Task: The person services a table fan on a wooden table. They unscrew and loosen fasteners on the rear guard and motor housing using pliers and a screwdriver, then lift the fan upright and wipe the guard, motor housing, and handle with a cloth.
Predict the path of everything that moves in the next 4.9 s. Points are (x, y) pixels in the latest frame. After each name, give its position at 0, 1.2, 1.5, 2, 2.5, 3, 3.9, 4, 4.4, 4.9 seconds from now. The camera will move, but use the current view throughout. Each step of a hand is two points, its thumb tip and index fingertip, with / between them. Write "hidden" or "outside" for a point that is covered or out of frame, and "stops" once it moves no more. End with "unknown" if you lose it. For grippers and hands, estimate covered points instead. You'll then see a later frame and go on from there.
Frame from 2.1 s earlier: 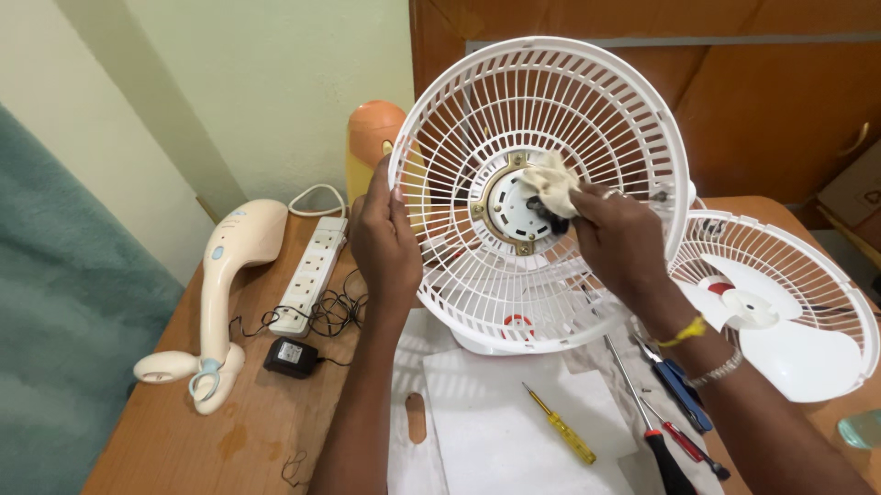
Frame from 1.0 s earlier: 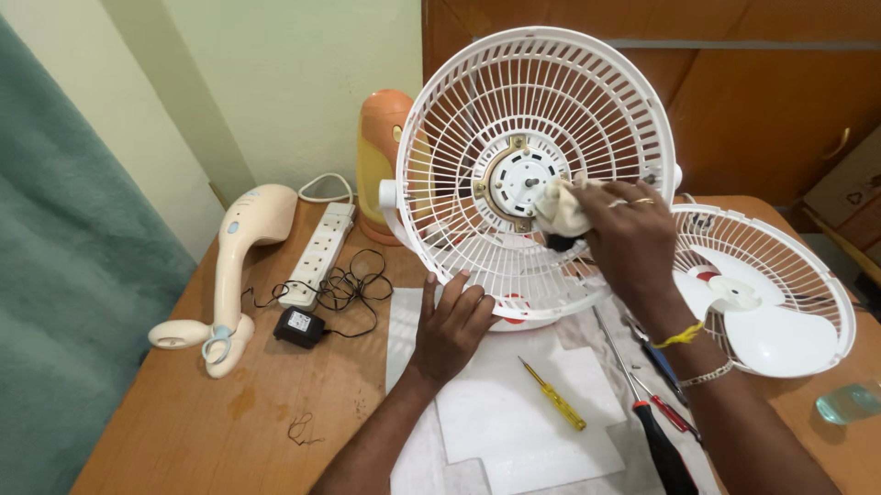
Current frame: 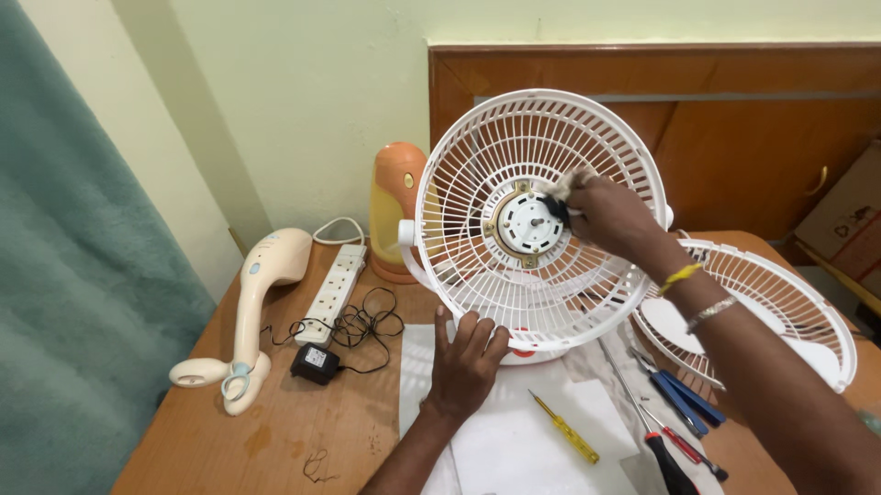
cream and black cloth: (562, 197) (461, 268) (474, 300) (525, 332) (601, 278) (603, 350) (513, 345) (505, 345) (474, 343) (477, 367)
left hand: (506, 346)/(500, 333) (500, 344)/(461, 297) (497, 345)/(459, 300) (492, 349)/(466, 317) (492, 348)/(464, 318) (487, 349)/(460, 315) (489, 355)/(473, 328) (488, 355)/(472, 330) (456, 330)/(434, 302) (456, 335)/(441, 312)
right hand: (572, 213)/(578, 221) (472, 290)/(451, 275) (488, 321)/(466, 305) (544, 347)/(518, 333) (608, 293)/(592, 279) (619, 352)/(603, 329) (561, 349)/(560, 335) (571, 364)/(566, 358) (493, 370)/(487, 342) (508, 385)/(483, 367)

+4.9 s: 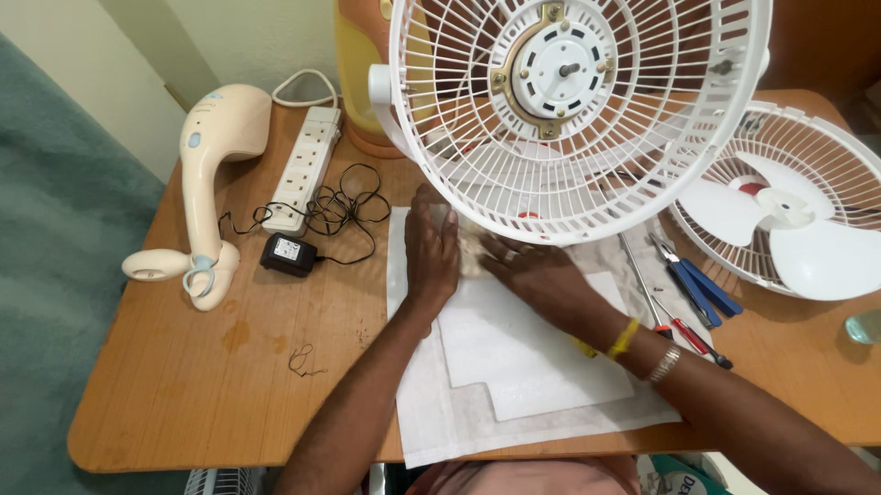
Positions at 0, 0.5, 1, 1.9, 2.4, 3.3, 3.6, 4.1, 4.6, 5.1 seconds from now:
white table fan body with rear guard: (562, 80) (553, 77) (546, 74) (586, 80) (576, 144) (539, 278) (541, 249) (516, 265) (526, 298) (523, 293)
cream and black cloth: (475, 250) (557, 257) (724, 158) (771, 182) (703, 258) (705, 398) (706, 454) (717, 431) (726, 411) (698, 323)
yellow tester screwdriver: (584, 346) (584, 346) (584, 346) (584, 346) (584, 346) (584, 346) (584, 346) (600, 385) (702, 332) (703, 331)
left hand: (452, 214)/(433, 187) (447, 208)/(433, 182) (331, 45)/(406, 92) (358, 63)/(414, 51) (356, 138)/(378, 143) (379, 230)/(388, 215) (376, 218)/(383, 205) (363, 237)/(368, 218) (382, 267)/(379, 238) (385, 261)/(346, 221)
right hand: (508, 269)/(482, 251) (582, 259)/(577, 248) (765, 50)/(691, 108) outside/(763, 47) (759, 181)/(730, 164) (686, 293)/(707, 229) (681, 417)/(689, 408) (620, 455)/(602, 427) (707, 353)/(716, 342) (725, 345)/(724, 310)

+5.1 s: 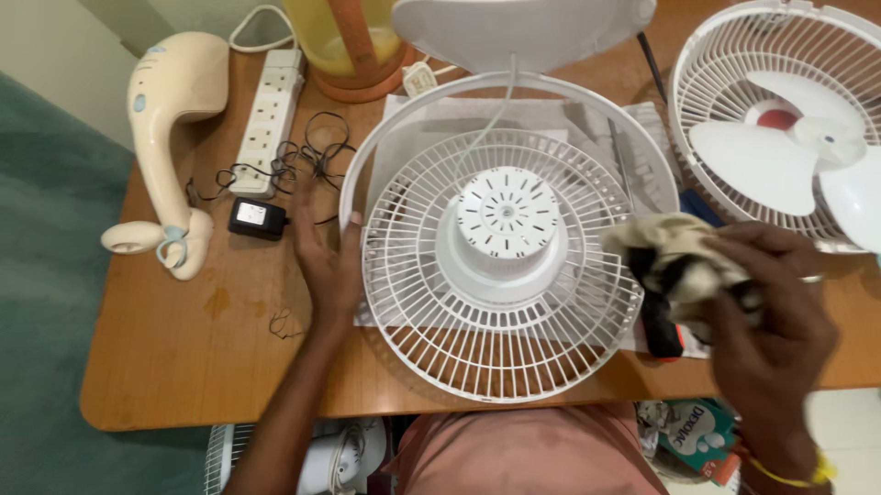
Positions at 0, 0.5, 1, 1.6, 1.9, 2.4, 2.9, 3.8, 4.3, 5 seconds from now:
cream and black cloth: (681, 268) (543, 291) (479, 185) (472, 210) (482, 244) (561, 160) (569, 322) (447, 188) (441, 209) (345, 169)
left hand: (356, 217)/(308, 177) (496, 294)/(454, 163) (491, 298)/(441, 155) (484, 290)/(412, 141) (483, 316)/(420, 150) (502, 298)/(430, 171) (509, 348)/(444, 234) (448, 242)/(440, 186) (524, 301)/(451, 222) (357, 163)/(345, 147)
right hand: (711, 291)/(711, 253) (575, 332)/(555, 291) (504, 222)/(476, 162) (496, 283)/(447, 245) (506, 320)/(457, 281) (577, 225)/(568, 228) (612, 342)/(591, 311) (504, 280)/(558, 173) (507, 278)/(562, 167) (638, 150)/(620, 147)

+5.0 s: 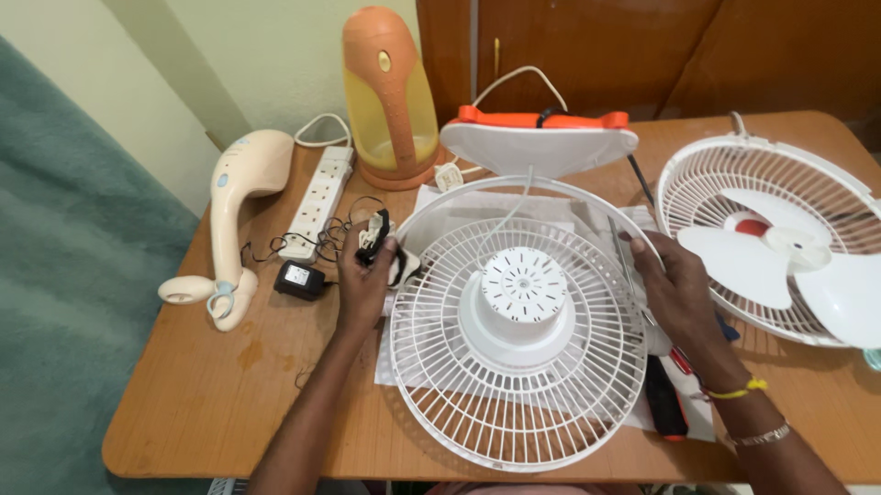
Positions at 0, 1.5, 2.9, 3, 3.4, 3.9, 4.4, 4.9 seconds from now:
white table fan body with rear guard: (519, 305) (513, 258) stops
cream and black cloth: (381, 247) (457, 290) (562, 295) (598, 294) (549, 295) (565, 277) (573, 258) (574, 232)
left hand: (392, 243)/(383, 229) (416, 263)/(461, 243) (447, 258)/(449, 216) (451, 263)/(451, 218) (518, 281)/(465, 210) (497, 270)/(456, 212) (513, 301)/(468, 217) (515, 297)/(468, 218)
right hand: (636, 247)/(621, 244) (576, 309)/(582, 265) (598, 321)/(591, 304) (623, 277)/(626, 267) (560, 338)/(557, 323) (587, 301)/(571, 276) (597, 278)/(586, 245) (569, 261)/(559, 238)

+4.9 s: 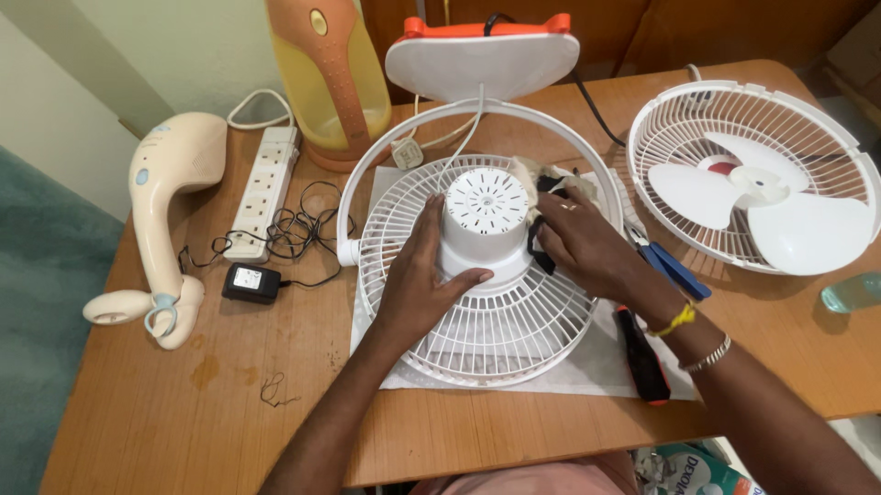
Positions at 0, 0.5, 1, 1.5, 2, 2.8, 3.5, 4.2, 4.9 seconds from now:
cream and black cloth: (546, 199) (588, 247) (374, 227) (389, 231) (388, 266) (406, 255) (505, 324) (512, 262) (481, 162)
left hand: (491, 275)/(433, 194) (487, 282)/(426, 211) (399, 249)/(391, 213) (418, 241)/(420, 230) (421, 286)/(413, 275) (448, 272)/(432, 226) (504, 354)/(518, 323) (477, 244)/(444, 186) (496, 272)/(407, 189)
right hand: (543, 232)/(530, 207) (602, 272)/(594, 245) (502, 227)/(532, 152) (493, 238)/(520, 167) (490, 245)/(517, 170) (488, 248)/(515, 174) (550, 306)/(542, 236) (507, 319)/(490, 302) (514, 170)/(489, 173)

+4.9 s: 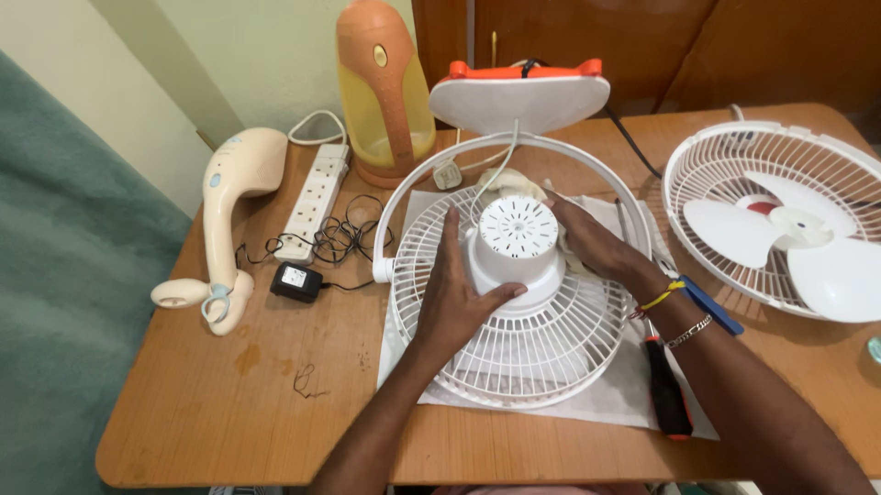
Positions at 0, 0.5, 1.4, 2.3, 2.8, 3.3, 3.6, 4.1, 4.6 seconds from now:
cream and black cloth: (516, 188) (566, 208) (489, 206) (495, 207) (555, 246) (521, 182) (502, 186) (597, 226) (596, 167)
left hand: (524, 293)/(445, 209) (523, 291)/(442, 210) (527, 289)/(438, 202) (519, 291)/(418, 204) (531, 308)/(430, 204) (530, 308)/(431, 201) (529, 305)/(428, 201) (530, 305)/(436, 202) (527, 311)/(443, 208)
right hand: (547, 198)/(523, 199) (567, 238)/(574, 234) (513, 239)/(502, 212) (474, 260)/(482, 239) (578, 283)/(559, 271) (560, 162)/(511, 183) (545, 172)/(517, 186) (605, 244)/(610, 232) (613, 196)/(594, 180)

